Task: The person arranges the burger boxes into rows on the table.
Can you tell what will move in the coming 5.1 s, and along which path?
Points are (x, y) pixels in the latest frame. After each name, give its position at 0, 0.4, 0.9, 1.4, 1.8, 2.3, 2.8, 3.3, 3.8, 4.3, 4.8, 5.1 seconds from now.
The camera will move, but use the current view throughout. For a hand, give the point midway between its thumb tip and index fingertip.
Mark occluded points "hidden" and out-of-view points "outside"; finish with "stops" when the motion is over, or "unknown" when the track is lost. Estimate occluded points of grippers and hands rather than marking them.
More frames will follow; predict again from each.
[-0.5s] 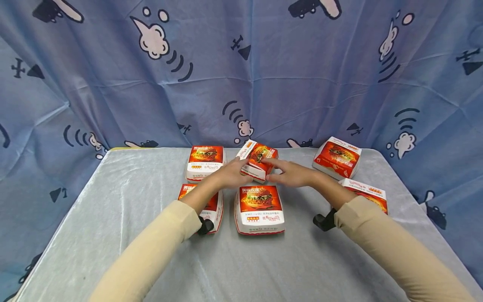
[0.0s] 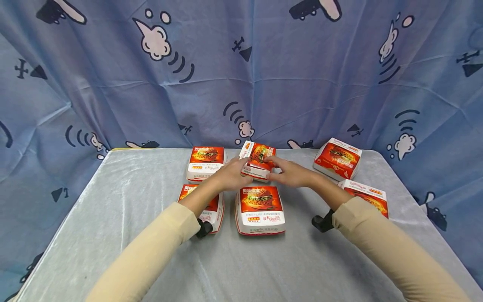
left hand: (259, 167) (260, 169) (265, 173) (272, 179) (274, 180) (258, 165) (257, 172) stops
right hand: (272, 168) (272, 166) (275, 160) (277, 156) stops

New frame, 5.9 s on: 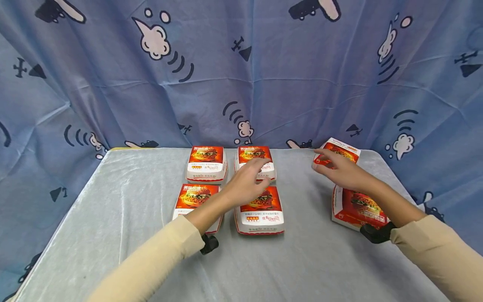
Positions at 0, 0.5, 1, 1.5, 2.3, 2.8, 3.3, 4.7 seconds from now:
red and white burger box: (360, 206) (360, 206) (360, 206) (357, 207) (342, 205) (337, 204) (333, 204) (329, 206)
left hand: (279, 168) (293, 176) (305, 184) (313, 190) (322, 198) (331, 211) (332, 218) (334, 214)
right hand: (319, 158) (354, 170) (368, 182) (364, 184) (346, 183) (340, 181) (336, 181) (326, 182)

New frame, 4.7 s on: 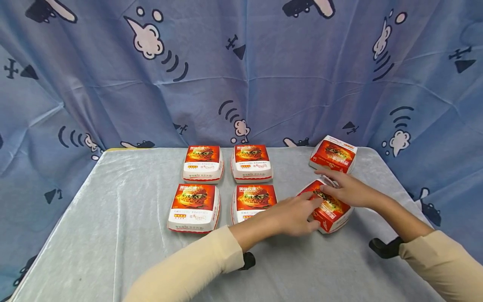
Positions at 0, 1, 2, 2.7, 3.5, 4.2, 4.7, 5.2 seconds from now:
red and white burger box: (325, 204) (323, 204) (321, 201) (318, 201) stops
left hand: (330, 212) (330, 214) (329, 212) (325, 208) (320, 206) (316, 204) (314, 196) (313, 200)

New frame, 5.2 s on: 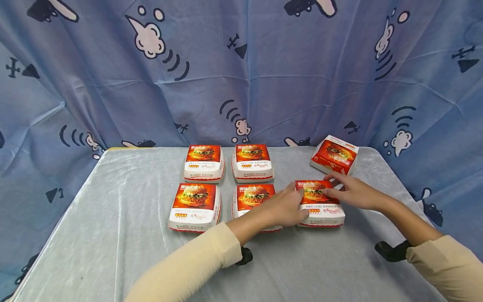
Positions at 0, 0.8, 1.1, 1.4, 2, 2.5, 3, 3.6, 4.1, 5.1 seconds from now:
red and white burger box: (334, 156) (334, 156) (334, 156) (334, 156) (334, 156) (334, 156) (334, 156) (333, 158) (319, 159) (306, 159)
left hand: (314, 200) (313, 203) (313, 203) (314, 200) (310, 176) (303, 161) (300, 156) (304, 154) (308, 154) (312, 164)
right hand: (329, 186) (329, 187) (329, 187) (329, 186) (355, 154) (360, 147) (361, 146) (354, 151) (338, 153) (322, 153)

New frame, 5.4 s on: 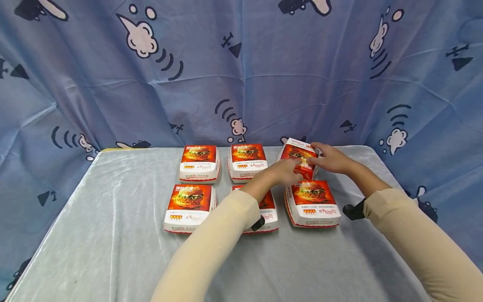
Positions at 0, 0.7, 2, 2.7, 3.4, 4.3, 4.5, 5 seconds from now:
left hand: (311, 167) (310, 167) (308, 167) (306, 168) (305, 169) stops

